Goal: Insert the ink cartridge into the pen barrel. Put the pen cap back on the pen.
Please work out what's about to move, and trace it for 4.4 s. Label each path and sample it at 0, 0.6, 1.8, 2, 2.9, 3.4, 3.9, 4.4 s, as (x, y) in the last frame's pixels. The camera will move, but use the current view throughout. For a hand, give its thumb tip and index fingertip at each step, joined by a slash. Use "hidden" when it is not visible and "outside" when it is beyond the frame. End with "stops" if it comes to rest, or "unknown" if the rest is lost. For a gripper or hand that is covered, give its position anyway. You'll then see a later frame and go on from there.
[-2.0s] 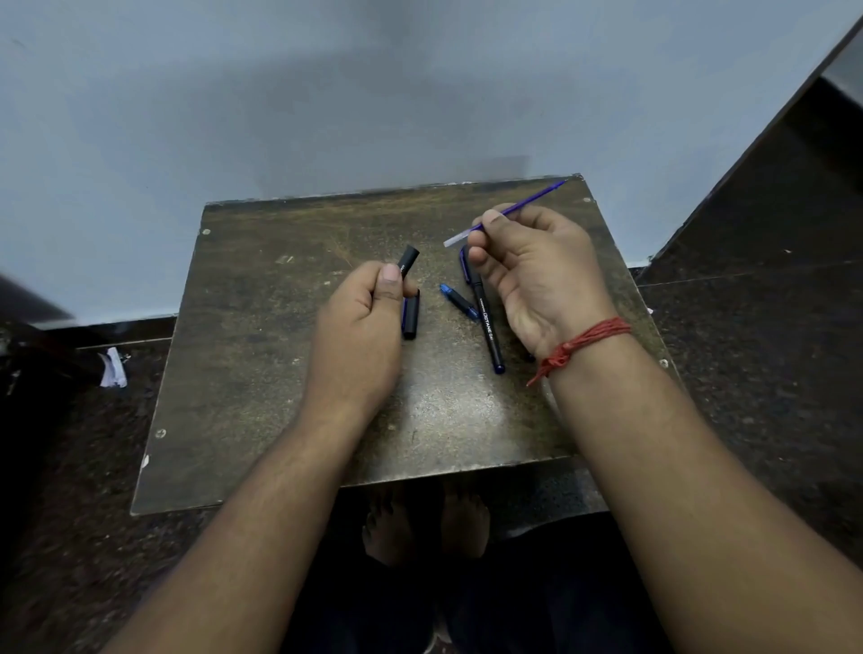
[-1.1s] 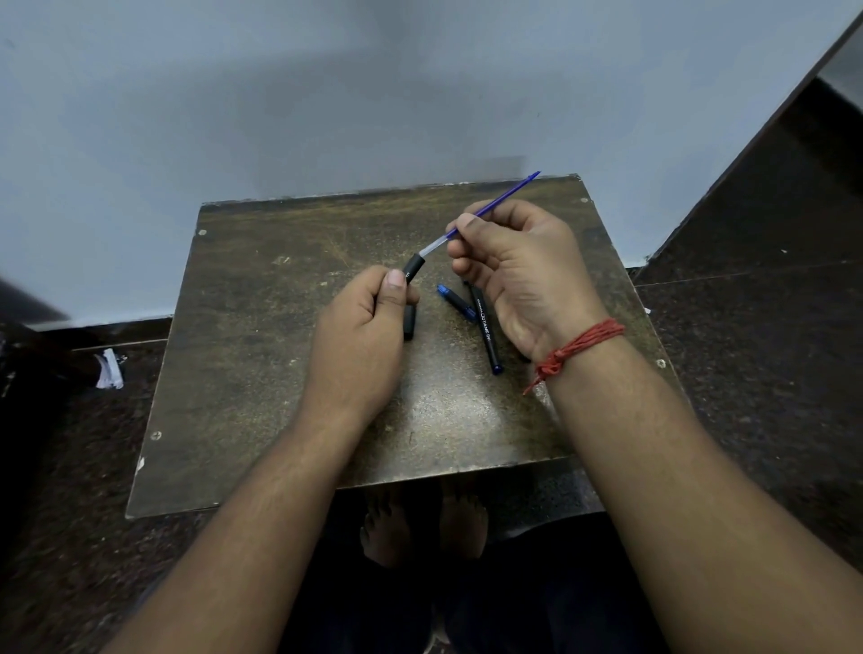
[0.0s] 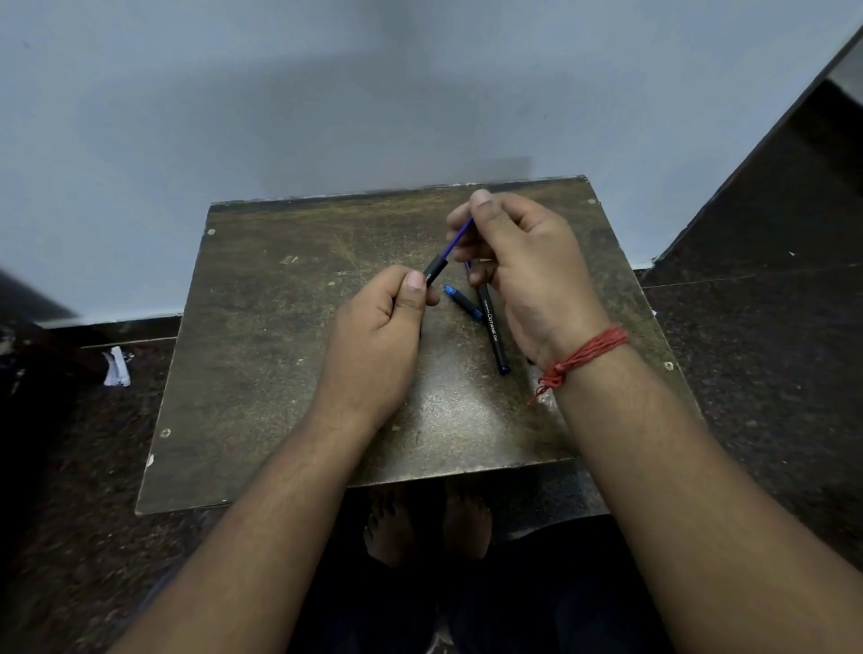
black pen barrel: (431, 271) (413, 262) (427, 275) stops
blue ink cartridge: (456, 239) (435, 229) (452, 248) (453, 246) hidden hidden hidden hidden
black and blue pen tip section: (462, 302) (445, 297) (484, 209) (485, 212) (454, 241) stops
left hand: (412, 271)/(436, 305) (392, 263)/(418, 295) (407, 273)/(431, 307) (409, 273)/(432, 307) (416, 274)/(429, 305) stops
right hand: (477, 198)/(452, 225) (447, 294)/(461, 284) (494, 203)/(484, 207) (495, 207)/(483, 212) (465, 213)/(462, 221) (463, 224)/(453, 218) (450, 228)/(454, 230) (449, 216)/(461, 240)

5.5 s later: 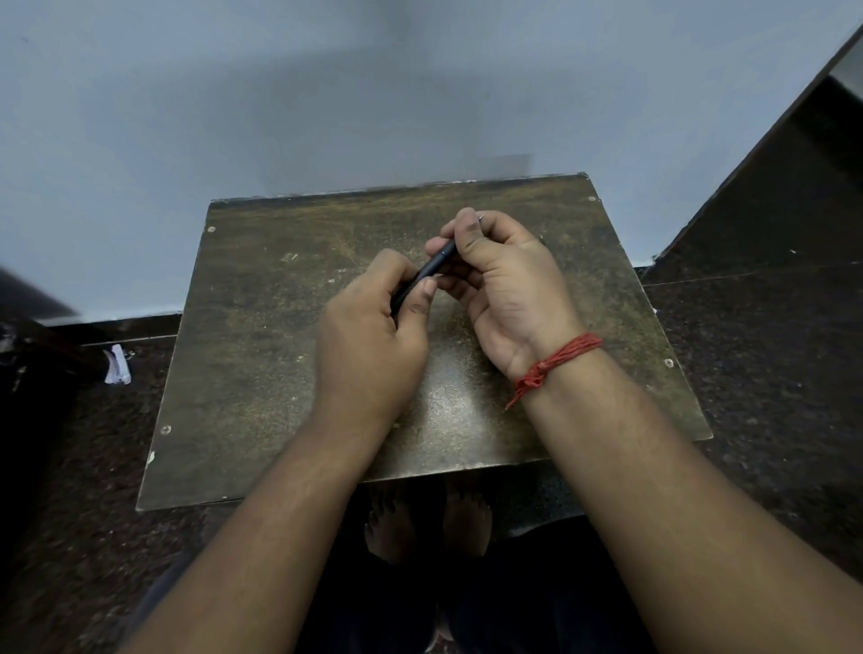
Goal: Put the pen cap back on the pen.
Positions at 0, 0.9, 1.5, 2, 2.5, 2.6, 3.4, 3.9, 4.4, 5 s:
black pen barrel: (411, 286) (359, 250) (419, 269) (421, 271) (400, 270) (406, 270) (464, 339) (462, 327) (437, 329) (369, 314)
black and blue pen tip section: (446, 251) (380, 207) (451, 232) hidden hidden hidden hidden hidden hidden hidden
black pen cap with blue clip: hidden hidden (519, 195) (462, 225) (435, 216) (435, 218) (449, 267) (449, 269) (442, 272) (361, 277)
black capped pen with blue clip: (489, 311) (489, 311) (489, 311) (489, 311) (489, 311) (489, 311) (489, 311) (489, 311) (452, 288) (373, 291)
black capped pen with blue clip: (518, 301) (518, 301) (518, 301) hidden hidden hidden hidden (504, 257) (477, 254) (389, 269)
left hand: (426, 280)/(419, 292) (359, 252)/(364, 270) (421, 273)/(420, 290) (424, 277)/(427, 293) (405, 272)/(412, 282) (413, 275)/(418, 278) (404, 275)/(410, 278) (376, 271)/(376, 270) (366, 264)/(368, 262) (333, 259)/(336, 252)
right hand: (456, 217)/(452, 236) (403, 305)/(404, 295) (518, 193)/(523, 188) (461, 226)/(467, 207) (411, 242)/(449, 173) (416, 241)/(453, 173) (455, 263)/(472, 260) (471, 282)/(506, 267) (422, 314)/(453, 283) (370, 318)/(377, 295)

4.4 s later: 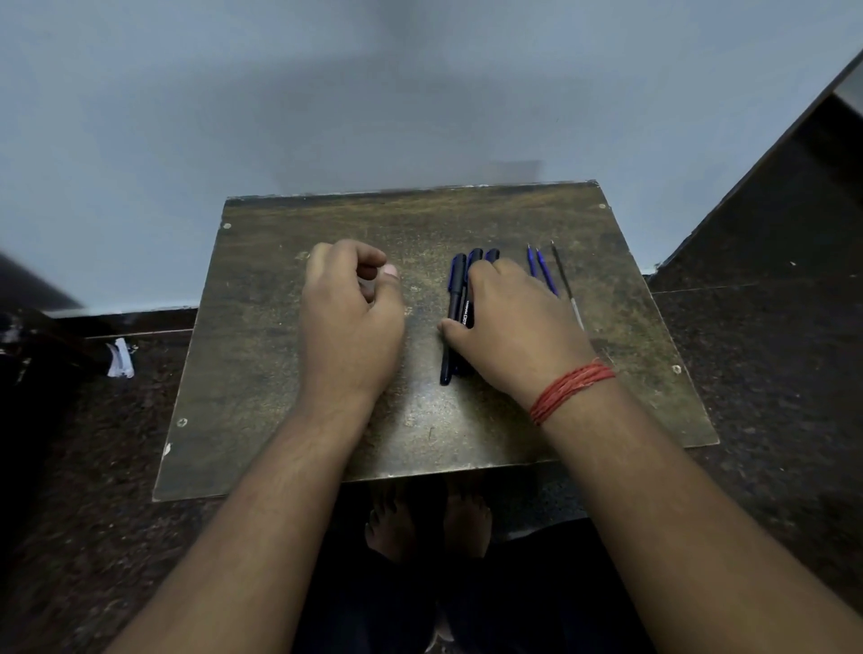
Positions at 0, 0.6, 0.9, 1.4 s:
black pen barrel: (450, 330) (386, 314) (394, 340) (394, 340)
black pen cap with blue clip: (457, 274) (378, 277) stops
black capped pen with blue clip: (471, 290) (391, 291) (400, 315) (400, 315)
black capped pen with blue clip: (492, 258) (406, 270) (415, 323) (415, 323)
bunch of spare ink refills: (546, 274) (546, 274) (523, 271) (493, 267)
left hand: (385, 265)/(387, 263) (352, 259)/(356, 252) (362, 259)/(364, 255) (365, 260)/(367, 256)
right hand: (436, 315)/(467, 285) (386, 317)/(393, 296) (463, 268)/(487, 246) (508, 291)/(503, 271)

